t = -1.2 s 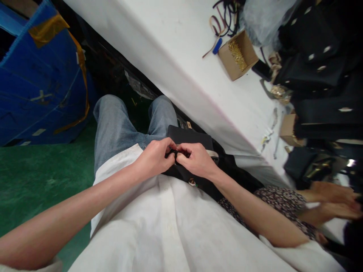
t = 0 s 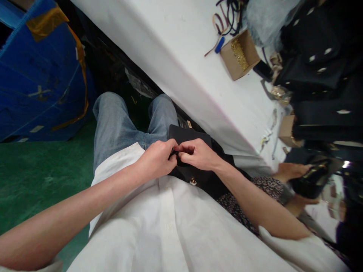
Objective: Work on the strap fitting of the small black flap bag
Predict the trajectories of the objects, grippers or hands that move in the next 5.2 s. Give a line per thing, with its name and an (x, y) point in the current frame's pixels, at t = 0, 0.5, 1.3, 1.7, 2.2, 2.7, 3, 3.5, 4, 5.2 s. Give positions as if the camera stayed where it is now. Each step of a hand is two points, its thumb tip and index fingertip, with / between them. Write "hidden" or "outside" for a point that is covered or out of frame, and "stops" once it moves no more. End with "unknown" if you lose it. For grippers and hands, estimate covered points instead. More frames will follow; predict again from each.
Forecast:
small black flap bag with gold clasp: (190, 156) (190, 155) (191, 156) (194, 159) (195, 157) (199, 159) (200, 158) (199, 155) (200, 154) (192, 154)
left hand: (173, 156)/(179, 153) (171, 155)/(176, 154) (172, 155)/(177, 149) (173, 157)/(180, 153) (175, 155)/(180, 151) (178, 156)/(186, 155) (177, 154)/(184, 158) (174, 153)/(180, 157) (176, 154)/(181, 154) (174, 153)/(175, 154)
right hand: (182, 156)/(182, 159) (181, 155)/(185, 158) (181, 155)/(184, 158) (183, 157)/(183, 160) (183, 158)/(183, 160) (185, 161)/(184, 161) (185, 160)/(183, 159) (184, 155)/(182, 148) (186, 151)/(181, 151) (180, 151)/(175, 150)

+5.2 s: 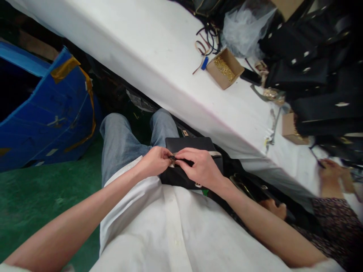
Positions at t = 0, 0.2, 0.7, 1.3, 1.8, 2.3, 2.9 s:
left hand: (174, 163)/(175, 164) (171, 163)/(174, 163) (170, 163)/(173, 164) (169, 165)/(172, 165) stops

